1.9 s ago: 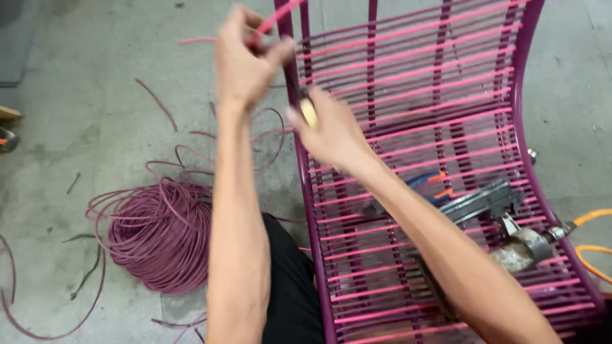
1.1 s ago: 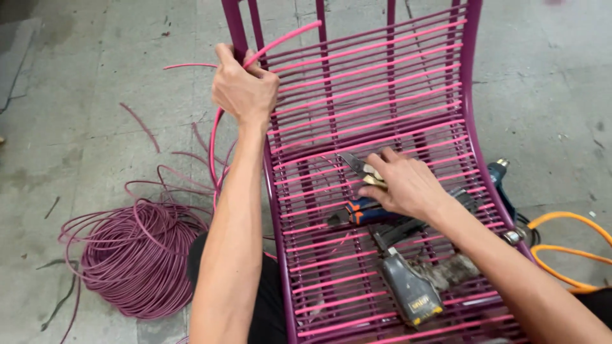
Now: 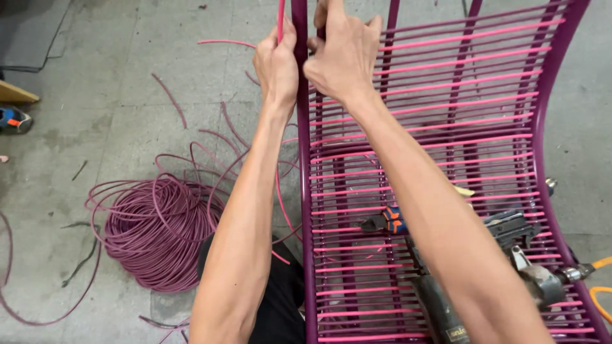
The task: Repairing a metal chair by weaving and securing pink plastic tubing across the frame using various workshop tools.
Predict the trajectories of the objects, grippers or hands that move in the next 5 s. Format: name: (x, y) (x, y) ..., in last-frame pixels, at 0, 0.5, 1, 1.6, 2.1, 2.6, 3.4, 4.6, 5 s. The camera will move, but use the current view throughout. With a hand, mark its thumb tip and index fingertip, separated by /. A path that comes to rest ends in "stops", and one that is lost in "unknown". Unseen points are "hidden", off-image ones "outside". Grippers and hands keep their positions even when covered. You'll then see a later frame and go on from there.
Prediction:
purple metal chair: (421, 141) (421, 141) (421, 141) (404, 151) (404, 157) (413, 147) stops
pink and purple tubing strands: (279, 38) (292, 39) (266, 103) (300, 49) (307, 68) (325, 161) (311, 121) (339, 149) (335, 147)
left hand: (286, 17)/(298, 25) (300, 22)/(299, 38) (316, 38)/(303, 40) (307, 45)/(299, 35) (319, 72)/(301, 71) (400, 118)/(399, 105) (382, 69)/(397, 18) (446, 129)/(446, 100) (449, 130)/(446, 121)
right hand: (318, 43)/(322, 13) (323, 47)/(322, 13) (456, 24)/(473, 1) (528, 60)/(527, 70) (515, 95)/(530, 101) (464, 127)/(447, 84) (457, 110)/(465, 71) (461, 130)/(457, 128) (470, 117)/(466, 122)

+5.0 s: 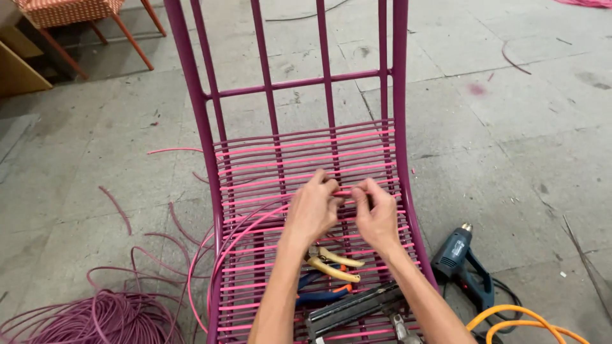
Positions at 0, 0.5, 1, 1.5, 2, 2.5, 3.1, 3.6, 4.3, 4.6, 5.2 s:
pink and purple tubing strands: (249, 225) (251, 215) (253, 202) (254, 217) (264, 214) (265, 215) (272, 237) (277, 234) (276, 233) (263, 230) (275, 227)
left hand: (339, 200)/(335, 193) (327, 185)/(327, 186) (325, 180)/(322, 180) (332, 196)/(330, 194) (350, 207)/(347, 203) (348, 215)/(343, 210) (365, 257)/(380, 246) (368, 242)/(367, 237) (367, 242)/(364, 238) (356, 217)/(347, 217) (372, 214)/(369, 209)
right hand: (354, 188)/(354, 192) (357, 186)/(353, 182) (350, 179)/(343, 176) (344, 195)/(342, 192) (362, 201)/(364, 213) (366, 224)/(370, 215) (415, 270)/(403, 253) (387, 238)/(392, 234) (385, 240)/(396, 237) (404, 205)/(385, 215) (402, 223)/(394, 222)

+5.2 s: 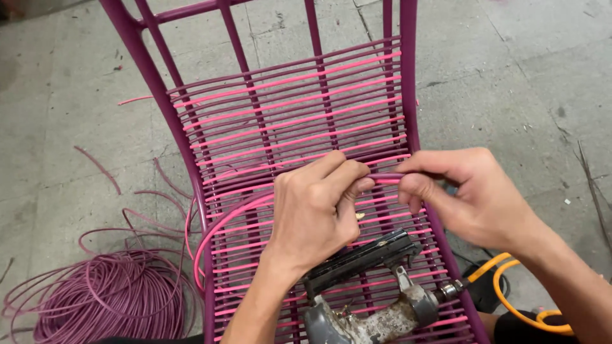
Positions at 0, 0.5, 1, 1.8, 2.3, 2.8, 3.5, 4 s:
pink and purple tubing strands: (249, 203) (257, 201) (253, 201) (261, 202) (257, 202) (255, 203) (255, 200) (250, 198)
blue heat gun: (465, 184) (465, 184) (465, 184) (465, 184) (465, 184) (465, 184) (465, 184) (447, 193)
left hand: (368, 179)/(364, 173) (377, 190)/(380, 182) (374, 196)/(371, 188) (370, 196)/(371, 191) (369, 198)/(373, 189) (366, 199)/(372, 189) (381, 196)/(369, 185) (370, 193)/(360, 184)
right hand: (407, 181)/(397, 180) (405, 195)/(410, 188) (395, 200)/(397, 190) (393, 203)/(388, 192) (391, 204)/(389, 193) (392, 204)/(389, 192) (453, 187)/(463, 183) (455, 230)/(466, 202)

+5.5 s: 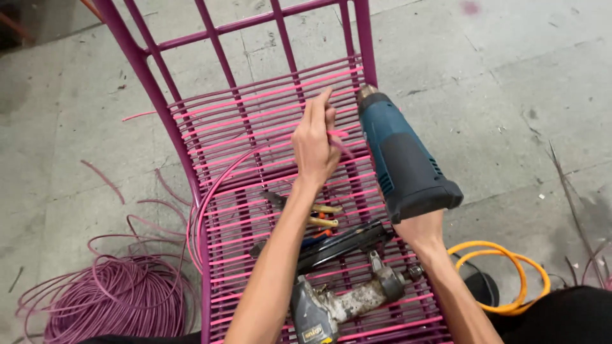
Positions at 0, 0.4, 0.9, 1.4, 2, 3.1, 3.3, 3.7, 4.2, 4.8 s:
pink and purple tubing strands: (249, 155) (249, 156) (249, 156) (248, 156) (250, 155) (238, 165) (237, 165) (235, 166) (233, 164) (228, 165)
blue heat gun: (404, 158) (431, 172) (447, 172) (434, 168) (430, 161) (427, 151) (428, 150) (420, 150) (422, 148) (427, 167)
left hand: (328, 114)/(328, 90) (335, 130)/(330, 94) (335, 133)/(335, 96) (336, 133)/(335, 97) (328, 134)/(334, 100) (294, 107)/(306, 99) (292, 106)/(304, 99) stops
right hand: (381, 190)/(391, 179) (381, 187)/(391, 174) (382, 180)/(391, 169) (378, 182)/(385, 175) (384, 183)/(388, 177) (378, 178)/(387, 174) (378, 177)/(390, 170) (378, 178)/(392, 167) (380, 178)/(396, 160) (399, 191)/(408, 181)

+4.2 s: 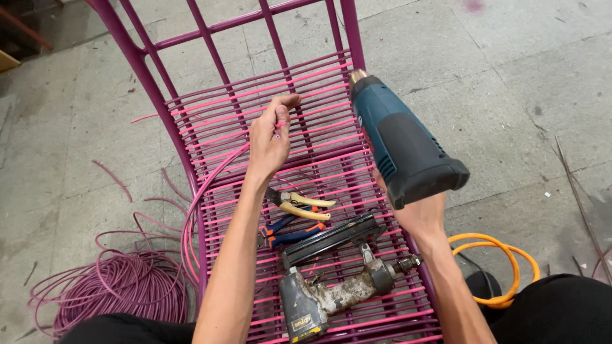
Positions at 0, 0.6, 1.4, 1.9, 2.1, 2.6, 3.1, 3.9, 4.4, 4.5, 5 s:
pink and purple tubing strands: (228, 161) (222, 162) (243, 149) (234, 130) (233, 134) (233, 133) (227, 135) (229, 135) (236, 132) (238, 132) (240, 127)
blue heat gun: (403, 141) (419, 158) (483, 102) (440, 196) (439, 202) (430, 188) stops
left hand: (285, 104)/(295, 96) (283, 104)/(293, 95) (330, 89)/(331, 78) (343, 89)/(326, 59) (345, 87)/(326, 60) (336, 104)/(328, 69) (336, 114)/(339, 78) (337, 108)/(341, 86) (343, 103)/(340, 77) (341, 112)/(347, 79) (346, 109)/(348, 88)
right hand: (374, 174)/(390, 156) (392, 186)/(402, 176) (499, 155)/(497, 139) (457, 226)/(452, 197) (448, 224)/(447, 202) (364, 77)/(363, 34) (347, 79)/(352, 33) (351, 76)/(347, 52) (361, 51)/(348, 66) (357, 57)/(348, 71) (358, 59)/(354, 69)

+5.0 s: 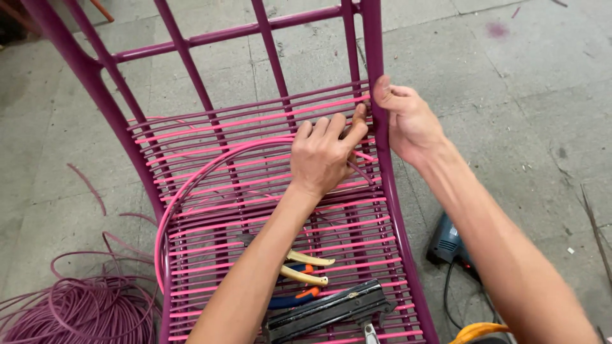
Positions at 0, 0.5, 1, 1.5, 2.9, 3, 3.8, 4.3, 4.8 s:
pink and purple tubing strands: (228, 154) (214, 166) (222, 169) (239, 171) (227, 175) (223, 176) (229, 186) (217, 177) (227, 165)
left hand: (358, 143)/(363, 120) (349, 138)/(361, 117) (352, 146)/(348, 120) (349, 159)/(350, 145) (341, 186)/(357, 174) (347, 188)/(351, 179) (345, 141)/(350, 141) (316, 201)/(329, 203) (337, 124)/(338, 132)
right hand: (379, 85)/(372, 95) (379, 94)/(365, 104) (356, 153)/(355, 167) (376, 154)/(371, 153) (380, 178)/(369, 185) (374, 184)/(364, 192) (375, 136)/(362, 143) (377, 218)/(365, 205) (382, 109)/(361, 119)

